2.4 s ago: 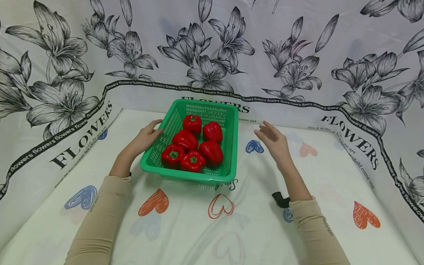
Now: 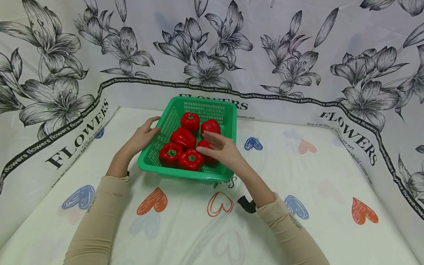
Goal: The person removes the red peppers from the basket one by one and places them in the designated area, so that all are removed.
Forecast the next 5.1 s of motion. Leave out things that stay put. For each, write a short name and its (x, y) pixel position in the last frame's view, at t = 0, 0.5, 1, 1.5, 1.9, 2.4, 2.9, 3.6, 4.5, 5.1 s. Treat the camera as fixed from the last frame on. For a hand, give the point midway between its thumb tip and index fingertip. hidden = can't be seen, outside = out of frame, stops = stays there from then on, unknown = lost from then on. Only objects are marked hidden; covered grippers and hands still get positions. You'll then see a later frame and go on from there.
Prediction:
red bell pepper: (191, 160) (191, 160) (191, 160) (190, 159) (190, 158) (191, 157) (195, 154) (206, 143) (227, 126) (244, 125)
right hand: (196, 140) (189, 150) (186, 153) (183, 155) (183, 157) (184, 154) (188, 150) (200, 136) (224, 121) (245, 119)

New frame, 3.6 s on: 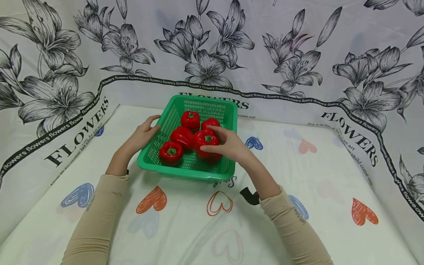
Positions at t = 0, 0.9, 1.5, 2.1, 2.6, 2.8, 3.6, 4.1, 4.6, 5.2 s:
red bell pepper: (206, 143) (228, 125) (245, 124) (256, 128) (259, 136) (260, 137) (260, 139) (258, 138) stops
right hand: (200, 136) (225, 120) (246, 118) (256, 123) (259, 130) stops

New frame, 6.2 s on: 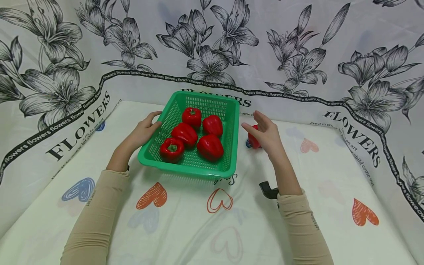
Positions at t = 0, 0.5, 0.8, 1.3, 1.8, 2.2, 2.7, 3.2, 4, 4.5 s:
right hand: (245, 117) (234, 119) (226, 122) (216, 126) (207, 130) (204, 132) (201, 135) stops

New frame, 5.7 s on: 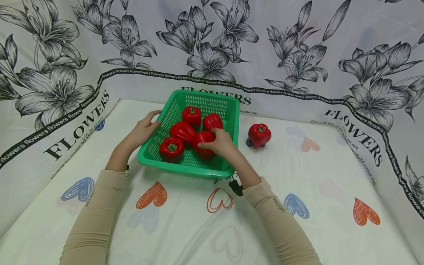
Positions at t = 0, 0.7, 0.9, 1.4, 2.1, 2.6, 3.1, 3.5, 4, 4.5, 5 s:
red bell pepper: (205, 144) (209, 135) (213, 130) (233, 121) (261, 118) (279, 120) (287, 126) (287, 130) (285, 133) (283, 135) (283, 136)
right hand: (199, 137) (206, 127) (212, 124) (235, 115) (264, 113) (283, 116) (290, 121) (291, 125) (287, 128) (285, 129) (286, 132)

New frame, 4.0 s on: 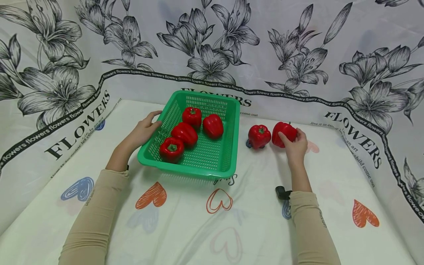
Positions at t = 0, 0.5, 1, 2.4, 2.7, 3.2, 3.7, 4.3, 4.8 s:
red bell pepper: (285, 135) (283, 137) (283, 138) (283, 144) stops
right hand: (287, 130) (285, 131) (286, 133) (286, 136) (287, 129) (272, 118) (245, 117) (217, 119) (198, 124)

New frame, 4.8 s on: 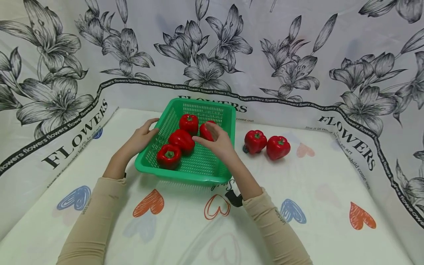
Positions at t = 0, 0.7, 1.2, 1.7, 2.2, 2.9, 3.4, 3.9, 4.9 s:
red bell pepper: (169, 157) (169, 157) (169, 157) (169, 157) (169, 157) (169, 155) (169, 155) (169, 156) (186, 144)
right hand: (195, 129) (175, 139) (169, 145) (167, 148) (165, 149) (166, 154) (166, 153) (166, 154) (183, 143)

